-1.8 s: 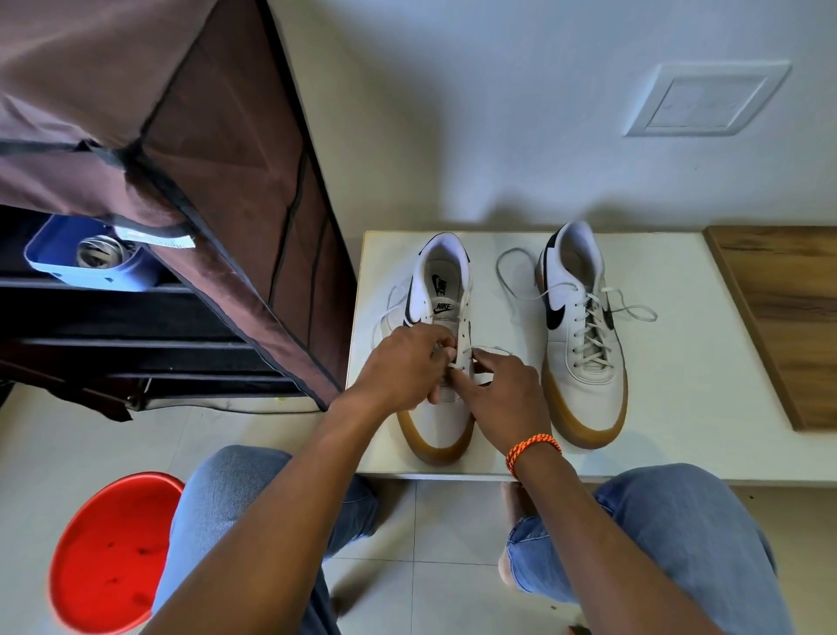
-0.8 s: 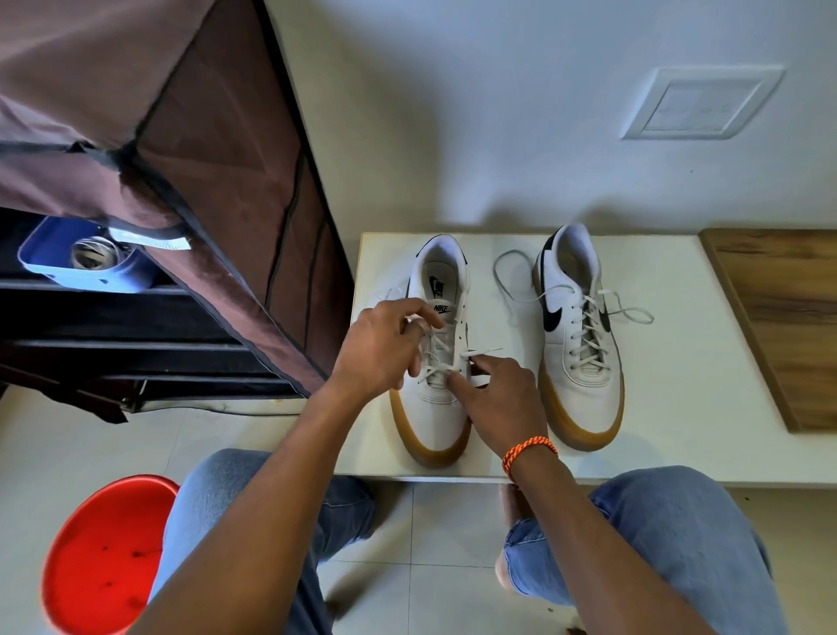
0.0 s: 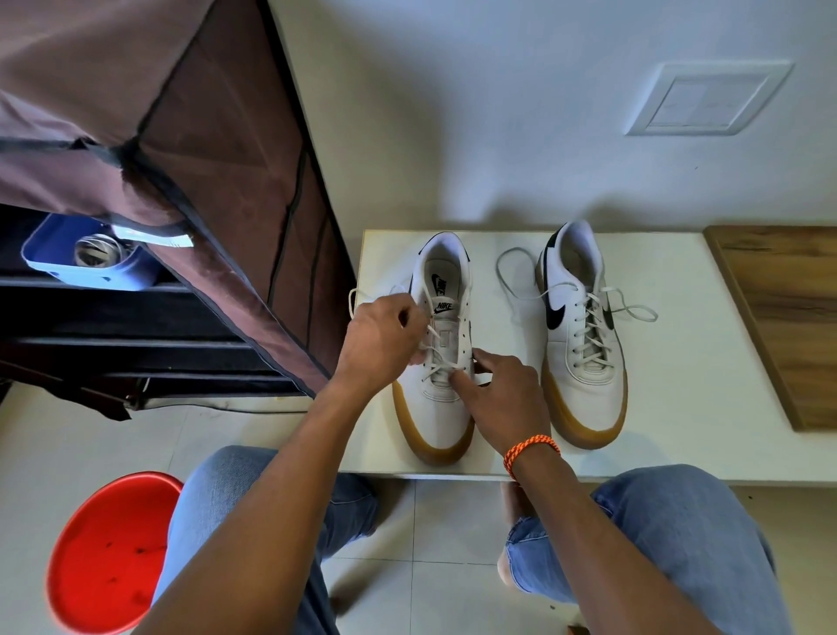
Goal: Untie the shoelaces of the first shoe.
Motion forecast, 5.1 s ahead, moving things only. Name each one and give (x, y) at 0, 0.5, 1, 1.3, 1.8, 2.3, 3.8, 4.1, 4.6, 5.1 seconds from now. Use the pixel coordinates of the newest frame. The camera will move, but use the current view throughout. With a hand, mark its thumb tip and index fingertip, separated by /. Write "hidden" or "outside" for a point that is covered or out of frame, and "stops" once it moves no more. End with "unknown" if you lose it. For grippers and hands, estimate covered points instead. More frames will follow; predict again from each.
white shoelace: (435, 351) (432, 365) (436, 360) (435, 362) (439, 330) (460, 316) (438, 369) (430, 367) (425, 354) (423, 355)
left hand: (412, 313)/(412, 334) (435, 323)/(409, 311) (405, 341)/(410, 318) (425, 330)/(421, 327) (438, 313)/(441, 308) (378, 288)/(388, 304) (433, 320)/(412, 336) (416, 320)/(400, 343) (411, 325)/(403, 345) (411, 326)/(404, 345)
right hand: (445, 363)/(473, 343) (453, 368)/(451, 339) (446, 362)/(442, 362) (448, 364)/(444, 366) (429, 354)/(436, 361) (558, 296)/(548, 281) (462, 339)/(455, 341) (440, 352)/(436, 343) (434, 349)/(430, 350) (436, 342)/(428, 328)

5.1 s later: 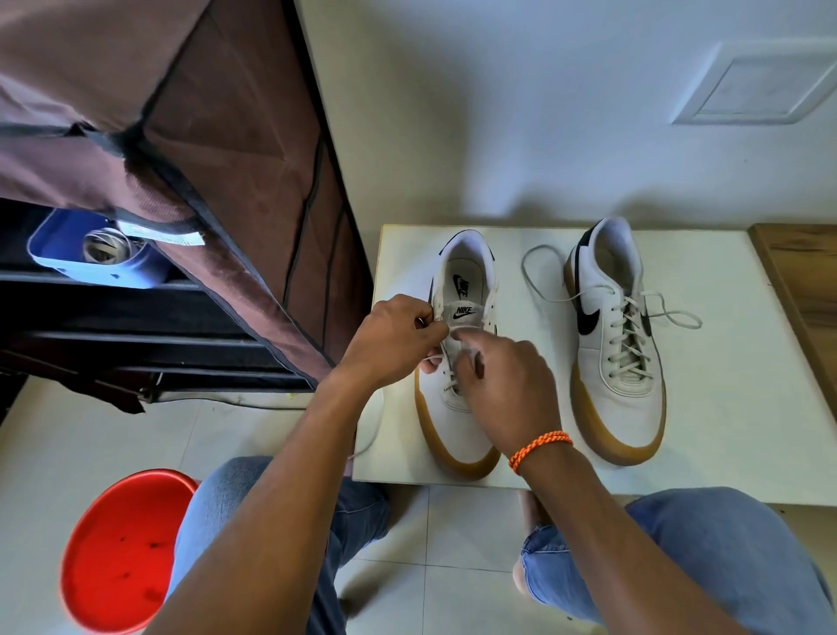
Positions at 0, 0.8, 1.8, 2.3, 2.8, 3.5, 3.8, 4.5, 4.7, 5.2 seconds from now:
white shoelace: (447, 361) (450, 360) (474, 361) (449, 368) (447, 364) (448, 365) (459, 365) (452, 369) (448, 362) (474, 365)
right hand: (461, 347)/(452, 332) (460, 349)/(453, 358) (524, 315)/(508, 308) (466, 342)/(463, 362) (450, 352)/(449, 358) (455, 354)/(449, 357) (491, 329)/(472, 327) (466, 339)/(456, 327) (454, 352)/(448, 356) (520, 321)/(523, 347)

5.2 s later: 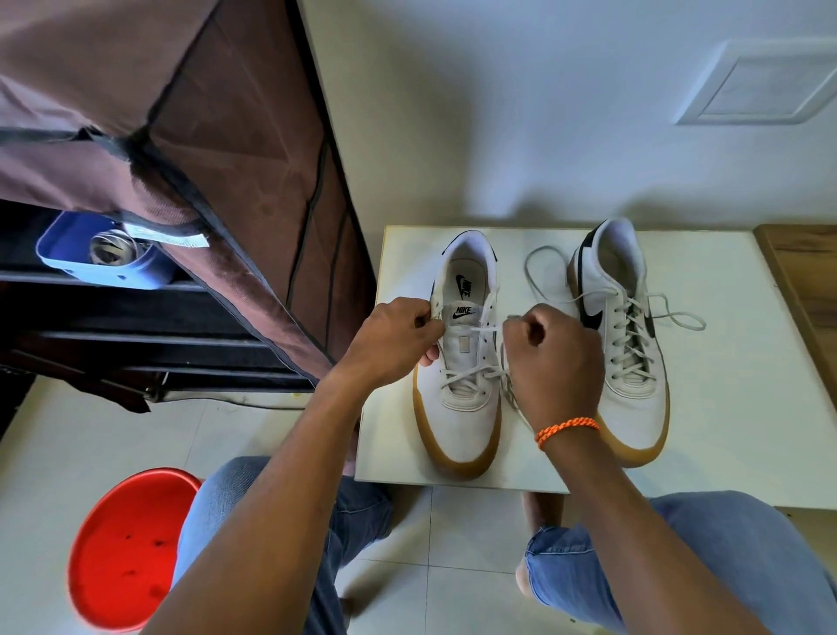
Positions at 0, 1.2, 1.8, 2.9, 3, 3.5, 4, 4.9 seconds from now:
white shoelace: (476, 367) (468, 355) (498, 380) (465, 383) (465, 383) (474, 378) (461, 371) (482, 379)
left hand: (431, 327)/(428, 346) (416, 299)/(423, 312) (479, 374)/(499, 389) (427, 356)/(421, 338) (431, 358)/(429, 341) (472, 373)/(471, 365) (426, 348)/(440, 359) (481, 376)/(483, 374)
right hand: (523, 322)/(526, 349) (483, 374)/(478, 349) (523, 358)/(515, 341) (464, 406)/(492, 355) (466, 406)/(498, 354) (467, 405)/(474, 338) (475, 408)/(490, 361) (472, 405)/(486, 348)

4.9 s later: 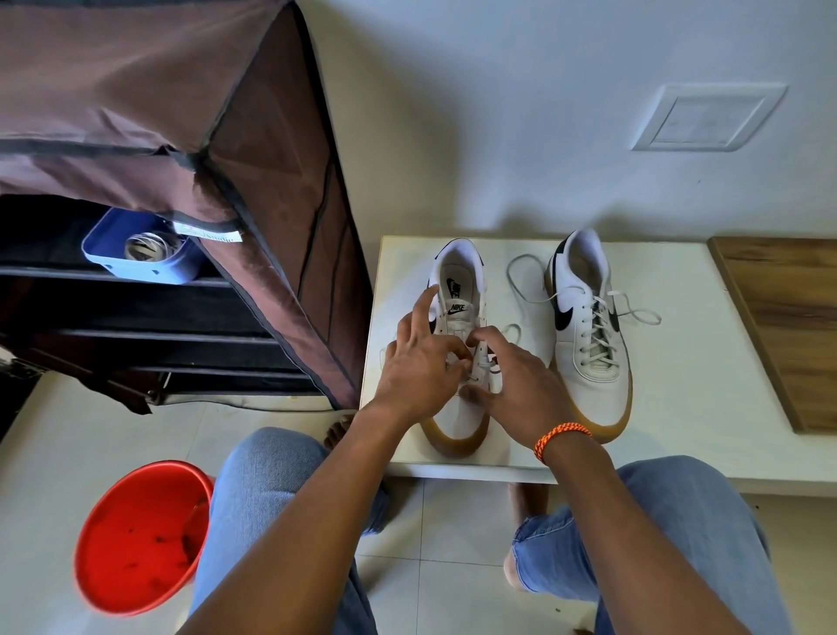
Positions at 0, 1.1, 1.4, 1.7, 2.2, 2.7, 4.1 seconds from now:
white shoelace: (468, 364) (454, 344) (469, 363) (451, 343) (460, 357) (472, 366) (452, 347)
left hand: (467, 362)/(469, 361) (415, 319)/(428, 320) (458, 356)/(470, 359) (418, 319)/(434, 324) (451, 342)/(460, 351) (465, 356)/(469, 356) (423, 325)/(441, 335)

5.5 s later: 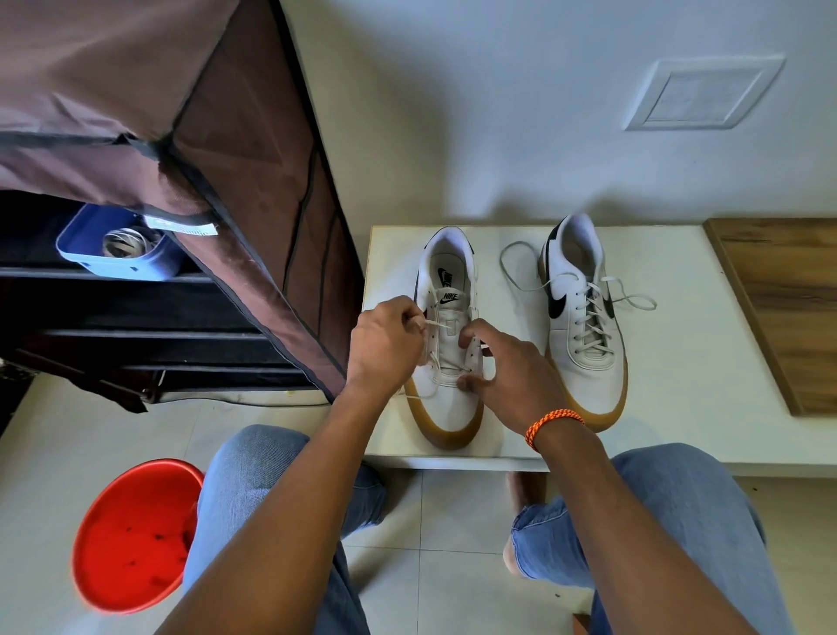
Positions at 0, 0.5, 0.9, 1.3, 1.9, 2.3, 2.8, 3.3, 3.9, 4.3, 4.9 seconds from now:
white sneaker with black swoosh: (445, 340) (448, 339) (460, 334) stops
white shoelace: (439, 340) (435, 347) (455, 357) (455, 357) (455, 347) (452, 345) (449, 346) (447, 346) (465, 333) (447, 346) (448, 338)
left hand: (409, 317)/(420, 329) (397, 326)/(407, 332) (411, 326)/(417, 313) (428, 319)/(432, 312) (444, 323)/(433, 337) (435, 326)/(424, 340) (436, 322)/(424, 338) stops
right hand: (456, 379)/(465, 346) (463, 375)/(478, 344) (475, 373)/(484, 340) (476, 348)/(476, 335) (463, 339)/(460, 336) (463, 335)/(460, 343) (459, 335)/(451, 327) (446, 338)/(449, 341) (510, 307)/(508, 297) (455, 337)/(452, 342) (454, 331)/(447, 327)

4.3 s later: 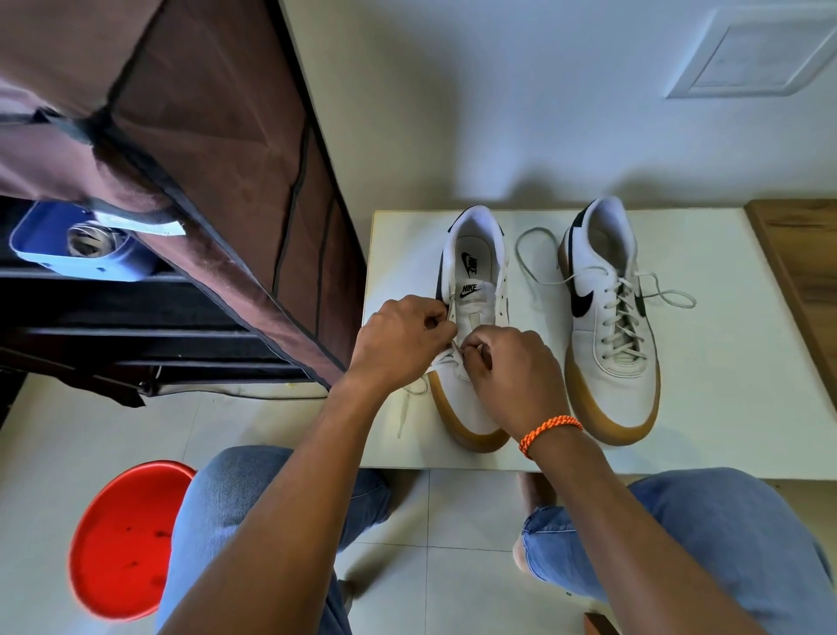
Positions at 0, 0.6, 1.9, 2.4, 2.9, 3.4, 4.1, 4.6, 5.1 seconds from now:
white shoelace: (459, 352) (460, 344) (492, 334) (463, 350) (485, 337) (464, 355) (517, 342) (494, 366) (477, 368)
left hand: (444, 324)/(432, 343) (444, 321)/(432, 341) (443, 321)/(435, 340) (442, 322)/(432, 342) (441, 323)/(435, 342) (445, 324)/(438, 342) (447, 324)/(438, 340) (485, 379)/(474, 356) (474, 383)/(458, 373)
right hand: (467, 341)/(465, 346) (467, 336)/(459, 330) (542, 316)/(533, 322) (474, 341)/(466, 355) (516, 311)/(498, 302) (478, 334)/(475, 351) (563, 314)/(559, 331) (513, 342)/(505, 292) (465, 415)/(477, 339)

